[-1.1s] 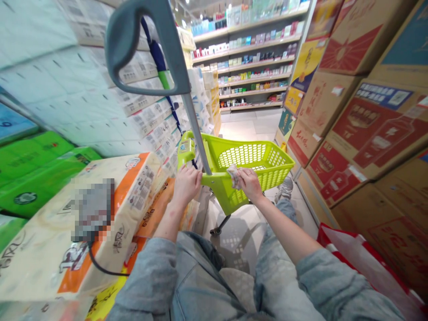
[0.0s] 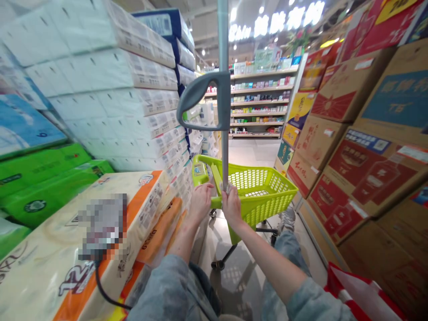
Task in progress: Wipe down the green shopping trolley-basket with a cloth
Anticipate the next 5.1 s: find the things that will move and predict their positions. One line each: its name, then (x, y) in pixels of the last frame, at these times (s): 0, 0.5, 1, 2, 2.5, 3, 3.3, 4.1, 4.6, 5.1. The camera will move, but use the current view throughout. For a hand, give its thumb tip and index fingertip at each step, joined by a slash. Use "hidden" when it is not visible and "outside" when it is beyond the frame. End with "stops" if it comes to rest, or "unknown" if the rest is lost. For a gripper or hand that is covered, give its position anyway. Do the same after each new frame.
green shopping trolley: (241, 189) (245, 191) (248, 188) (248, 193) (247, 190) (248, 191) (248, 191) (242, 189) (233, 187) (227, 187)
crumpled grey-white cloth: (227, 190) (234, 138) (233, 163) (231, 193) (242, 203) (230, 201) (231, 202) (242, 202) (247, 198) (247, 200)
left hand: (209, 188)/(214, 188) (213, 189)/(217, 189) (216, 193)/(220, 193) (213, 191)/(216, 190) (212, 191)/(216, 190) (212, 191)/(216, 191) (212, 191)/(216, 191) (222, 197)/(225, 197) (231, 201)/(232, 198) (226, 199)/(230, 197)
right hand: (223, 192)/(224, 183) (225, 143)/(231, 131) (223, 155)/(226, 154) (227, 193)/(228, 188) (238, 209)/(237, 205) (226, 204)/(225, 200) (228, 210)/(225, 200) (236, 205)/(232, 202) (236, 200)/(234, 204) (250, 200)/(239, 202)

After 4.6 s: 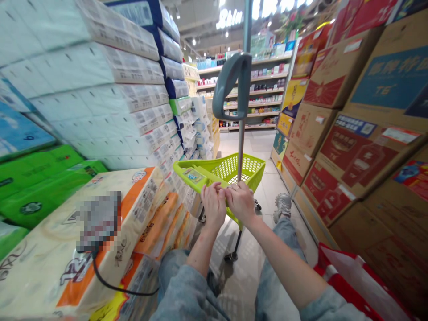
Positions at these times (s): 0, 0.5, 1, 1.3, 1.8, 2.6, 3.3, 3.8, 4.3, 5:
crumpled grey-white cloth: (237, 187) (236, 190) (242, 190) (237, 187) (239, 197) (260, 190) (252, 181) (267, 192) (257, 186) (246, 180)
left hand: (220, 191)/(223, 188) (217, 189)/(220, 188) (220, 188)/(222, 184) (216, 185)/(216, 180) (215, 185)/(216, 179) (229, 185)/(227, 176) (224, 194)/(223, 195) (207, 181)/(204, 178) stops
right hand: (226, 190)/(225, 194) (239, 189)/(230, 192) (235, 193)/(230, 189) (237, 188)/(231, 189) (244, 203)/(236, 189) (240, 181)/(242, 186) (247, 179)/(249, 186) (240, 178)/(243, 183) unknown

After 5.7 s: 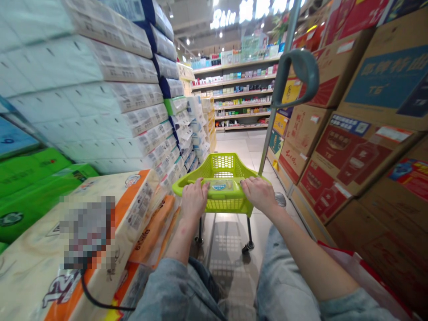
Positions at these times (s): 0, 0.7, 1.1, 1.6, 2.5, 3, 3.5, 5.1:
crumpled grey-white cloth: (254, 181) (246, 169) (239, 174) (236, 172) (241, 175) (245, 173) (262, 166) (251, 164)
left hand: (207, 184)/(203, 180) (203, 181)/(200, 187) (215, 181)/(211, 188) (219, 182)/(215, 190) (216, 182)/(212, 190) (218, 181)/(213, 189) (215, 180)/(211, 189) (218, 179)/(215, 187)
right hand: (243, 182)/(246, 188) (243, 168)/(244, 165) (222, 179)/(217, 177) (232, 167)/(234, 172) (242, 188)/(235, 176) (249, 187)/(242, 172) (261, 170)/(256, 164) (248, 157)/(249, 163)

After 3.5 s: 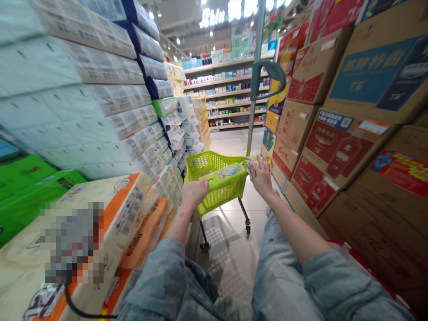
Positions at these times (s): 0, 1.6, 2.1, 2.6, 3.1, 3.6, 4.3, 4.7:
crumpled grey-white cloth: (251, 164) (242, 163) (232, 169) (241, 174) (232, 168) (221, 168) (226, 170) (217, 175)
left hand: (206, 180)/(202, 189) (209, 179)/(206, 187) (206, 179)/(203, 187) (205, 180)/(202, 189) (211, 178)/(208, 186) (216, 176)/(213, 183) (204, 176)/(209, 176) (204, 176)/(209, 177)
right hand: (251, 168)/(246, 162) (239, 155)/(240, 161) (231, 171)/(226, 167) (245, 174)/(237, 168) (235, 177)/(227, 172) (219, 168)/(219, 171) (219, 175)/(220, 178) (210, 178)/(216, 183)

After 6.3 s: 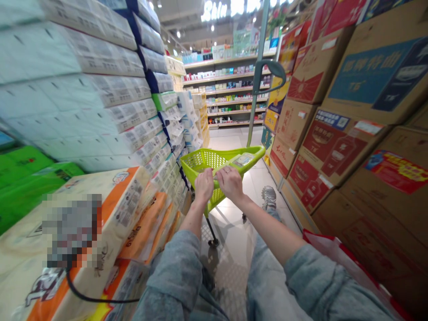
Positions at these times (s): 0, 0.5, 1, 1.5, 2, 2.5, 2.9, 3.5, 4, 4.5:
green shopping trolley: (214, 171) (215, 171) (216, 171) (217, 170) (219, 173) (218, 172) (217, 173) (221, 177) (222, 178) (223, 181)
crumpled grey-white cloth: (220, 173) (226, 171) (228, 173) (226, 169) (242, 170) (238, 175) (240, 174) (254, 170) (252, 171) (253, 167)
right hand: (218, 173)/(217, 175) (224, 165)/(227, 174) (226, 179)/(224, 172) (226, 164)/(227, 174) (240, 164)/(241, 175) (236, 184)/(237, 170) (246, 185)/(236, 177) (251, 172)/(252, 166) (250, 169)/(254, 173) (245, 175)/(246, 170)

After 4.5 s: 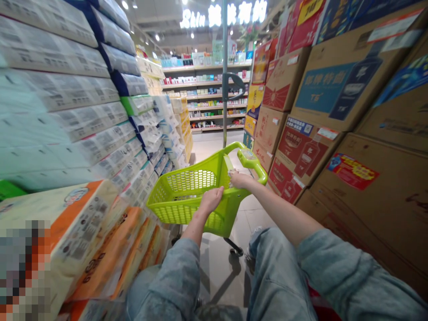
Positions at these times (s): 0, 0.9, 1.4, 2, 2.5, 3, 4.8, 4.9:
crumpled grey-white cloth: (233, 174) (226, 162) (230, 168) (235, 178) (230, 188) (253, 173) hidden hidden
right hand: (226, 182)/(227, 177) (221, 169)/(224, 162) unknown

